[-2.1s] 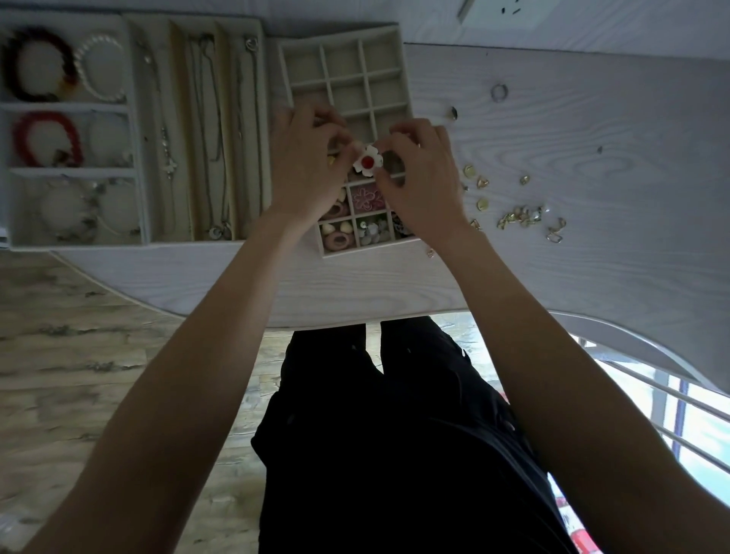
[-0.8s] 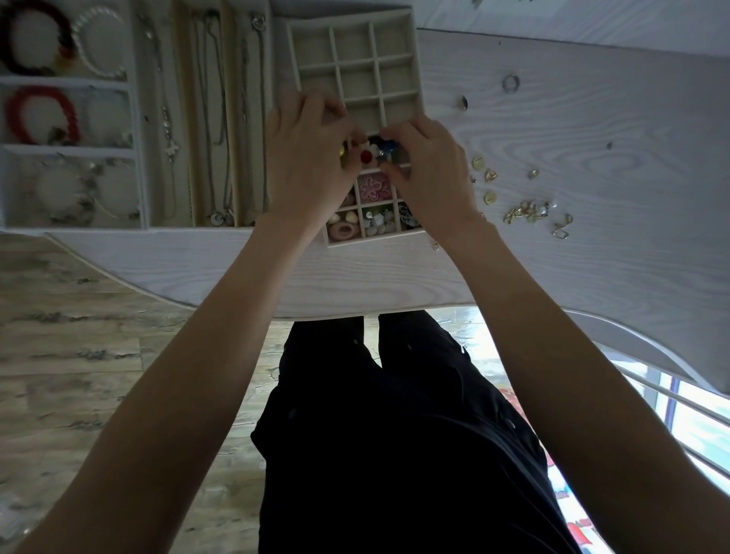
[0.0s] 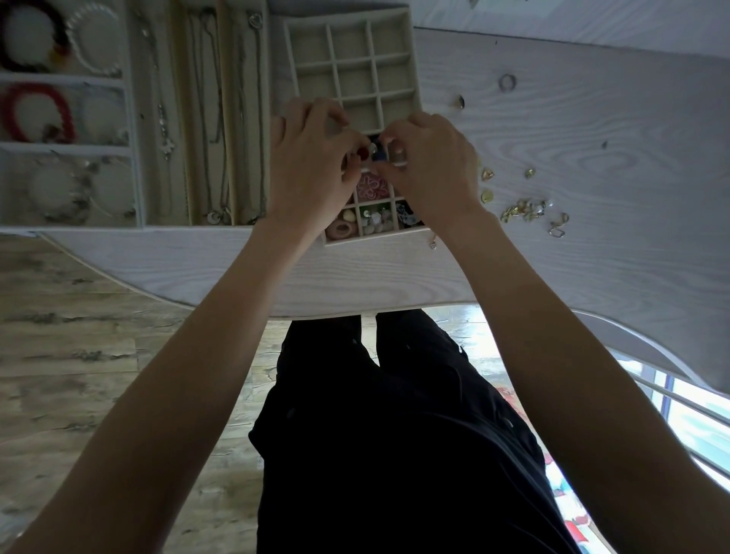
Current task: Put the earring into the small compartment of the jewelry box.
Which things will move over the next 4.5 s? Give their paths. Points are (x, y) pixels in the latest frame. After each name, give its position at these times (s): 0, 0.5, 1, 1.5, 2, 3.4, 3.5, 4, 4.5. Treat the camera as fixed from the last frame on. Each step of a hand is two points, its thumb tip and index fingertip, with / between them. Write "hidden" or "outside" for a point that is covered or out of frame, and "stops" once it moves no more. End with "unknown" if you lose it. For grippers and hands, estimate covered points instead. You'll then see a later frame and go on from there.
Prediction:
silver ring: (506, 82) (506, 82) (506, 82) (506, 82) (506, 82) (511, 167) (503, 157) (418, 114) (319, 64)
left hand: (356, 151)/(357, 141) (353, 152)/(354, 139) (349, 148)/(354, 146) (345, 142)/(357, 142) (369, 132)/(371, 124) (480, 164)/(477, 150) (455, 134)/(455, 126) (307, 121)/(291, 64) (319, 113)/(302, 59)
right hand: (374, 153)/(381, 131) (393, 162)/(388, 158) (394, 161)/(384, 152) (394, 143)/(381, 142) (408, 154)/(391, 148) (515, 160)/(517, 156) (501, 154)/(501, 152) (332, 35)/(325, 31) (332, 70)/(324, 74)

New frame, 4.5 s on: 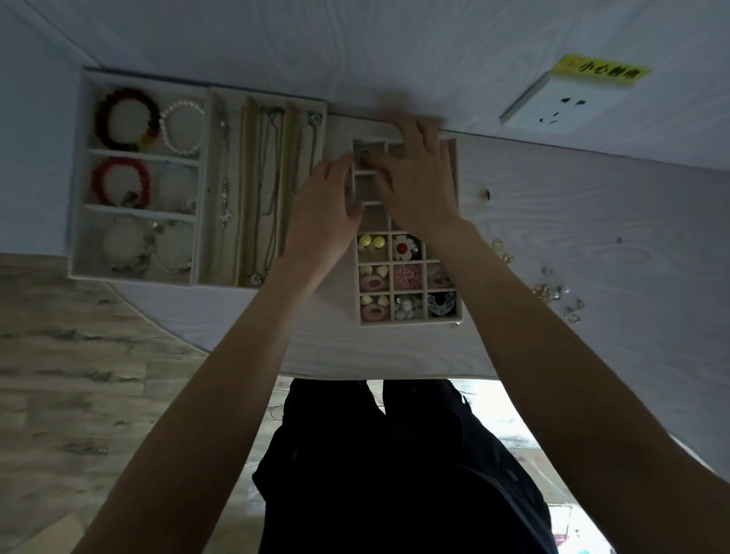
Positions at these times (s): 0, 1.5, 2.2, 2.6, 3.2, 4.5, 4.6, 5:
thin silver ring: hidden (496, 260) (376, 159) (371, 164) (376, 159) stops
left hand: (361, 198)/(352, 154) (452, 228)/(450, 200) (354, 183)/(346, 156) (342, 173)/(346, 152) (358, 167)/(359, 151) (353, 176)/(350, 154) (353, 177)/(350, 154) (377, 175)/(383, 164)
right hand: (377, 168)/(368, 165) (496, 264)/(502, 258) (383, 146)/(371, 145) (412, 148)/(401, 146) (390, 170)/(386, 164) (382, 169)/(385, 173) (382, 170)/(385, 172) (470, 179)/(457, 172)

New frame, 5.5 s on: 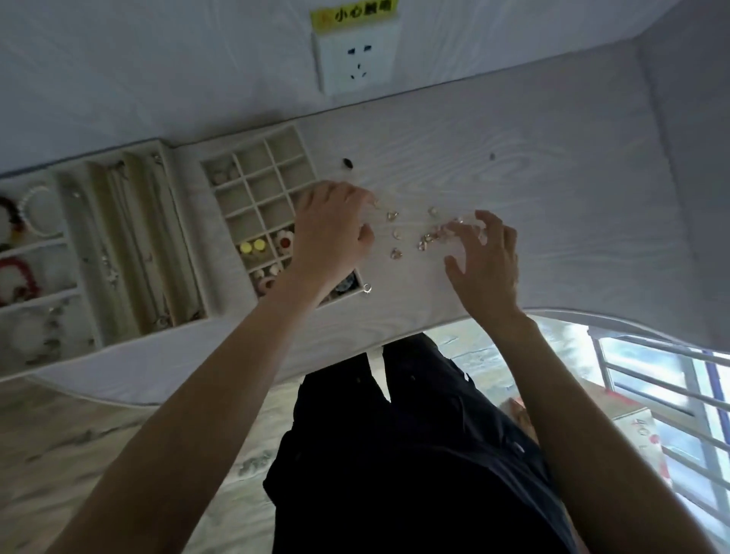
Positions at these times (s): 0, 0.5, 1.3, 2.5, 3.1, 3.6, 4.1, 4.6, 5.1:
black and gold oval earring: (384, 204) (384, 204) (380, 191) (255, 224) (243, 230) (246, 228) (238, 224) stops
left hand: (364, 224)/(367, 197) (378, 234)/(380, 215) (379, 189)/(379, 188) (225, 234)/(219, 219) (225, 233)/(218, 214) (224, 237)/(220, 220) (220, 237)/(218, 219) (217, 216)/(214, 204) (220, 219)/(216, 203)
right hand: (450, 262)/(452, 232) (432, 230)/(429, 212) (380, 194)/(383, 186) (258, 218)/(263, 218) (248, 223)/(241, 218) (248, 225)/(244, 220) (249, 221)/(248, 216) (248, 222)/(253, 222) (244, 222)/(248, 223)

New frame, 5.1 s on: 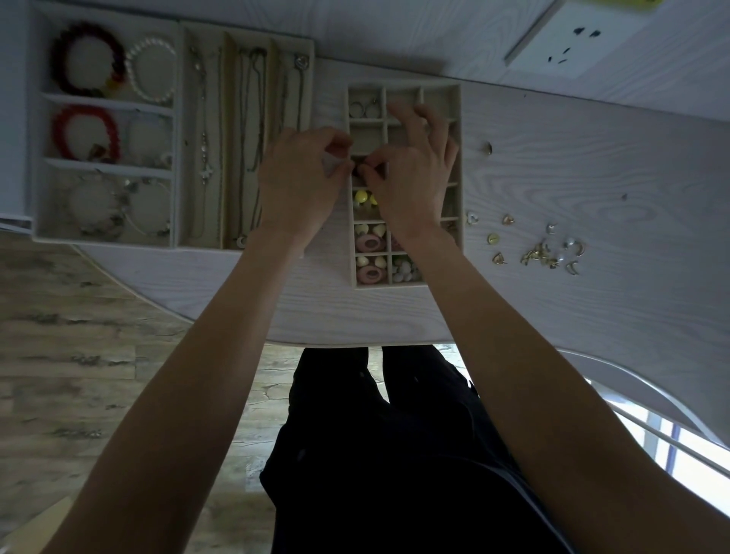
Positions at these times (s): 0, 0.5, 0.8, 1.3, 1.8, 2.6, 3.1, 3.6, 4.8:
black and gold oval earring: (357, 167) (369, 172) (369, 172) (369, 172) (369, 172) (369, 172) (369, 172) hidden (374, 169)
black and gold oval earring: (493, 239) (493, 239) (493, 239) (503, 235) (496, 232) (386, 168) stops
left hand: (349, 154)/(347, 135) (358, 190)/(351, 174) (358, 204)/(346, 169) (357, 206)/(348, 169) (364, 207)/(356, 166) (359, 193)/(358, 158) (360, 194)/(360, 157) (364, 168)/(360, 147) (367, 153)/(366, 148)
right hand: (363, 166)/(366, 168) (471, 203)/(470, 190) (497, 258)/(498, 244) (501, 242)/(504, 227) (502, 233)/(500, 232) (415, 178)/(392, 167) (377, 169)/(389, 155) (380, 169)/(395, 155) (383, 174)/(383, 177)

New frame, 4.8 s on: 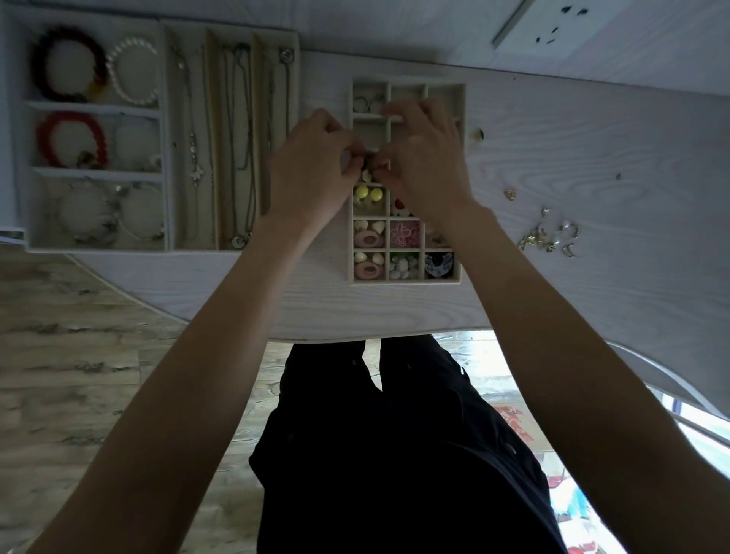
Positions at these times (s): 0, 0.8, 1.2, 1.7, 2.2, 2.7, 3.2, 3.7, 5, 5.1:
left hand: (358, 146)/(356, 140) (373, 159)/(363, 153) (370, 152)/(366, 147) (377, 153)/(370, 145) (368, 148)/(358, 147) (357, 141)/(357, 130) (357, 147)/(350, 143) (352, 143)/(351, 135) (507, 228)/(520, 197) (506, 226)/(518, 192)
right hand: (375, 167)/(375, 169) (383, 150)/(385, 161) (399, 162)/(393, 157) (398, 163)/(394, 156) (395, 162)/(394, 164) (391, 172)/(395, 148) (390, 166)/(392, 156) (387, 159)/(384, 160) (526, 268)/(532, 244) (534, 263)/(541, 240)

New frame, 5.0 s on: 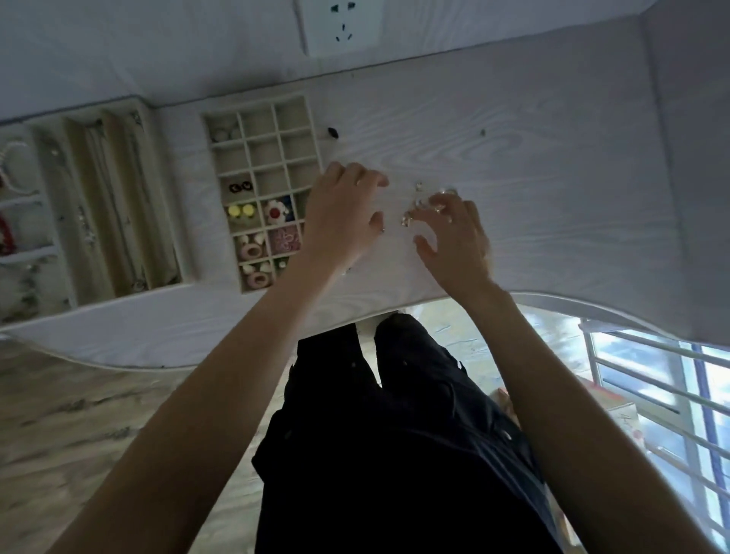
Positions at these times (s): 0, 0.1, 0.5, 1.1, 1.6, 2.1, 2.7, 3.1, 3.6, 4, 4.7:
small gold heart earring: hidden hidden hidden (384, 223) (383, 206) (249, 180) (237, 194) (233, 198) (235, 195) stops
left hand: (377, 210)/(381, 179) (380, 209)/(381, 175) (394, 223)/(386, 206) (376, 229)/(381, 224) (374, 237)/(379, 233) (252, 178)/(249, 175) (201, 186)/(205, 177) (207, 193)/(212, 186) (210, 193)/(214, 180) (211, 194)/(215, 179) (212, 193)/(214, 190)
right hand: (420, 242)/(417, 218) (427, 235)/(426, 212) (458, 225)/(454, 207) (414, 220)/(412, 206) (388, 185)/(379, 177) (268, 197)/(264, 175) (241, 200)/(247, 185) (265, 181)/(256, 184) (257, 196)/(247, 195) (255, 190)/(246, 186) (257, 197)/(256, 200)

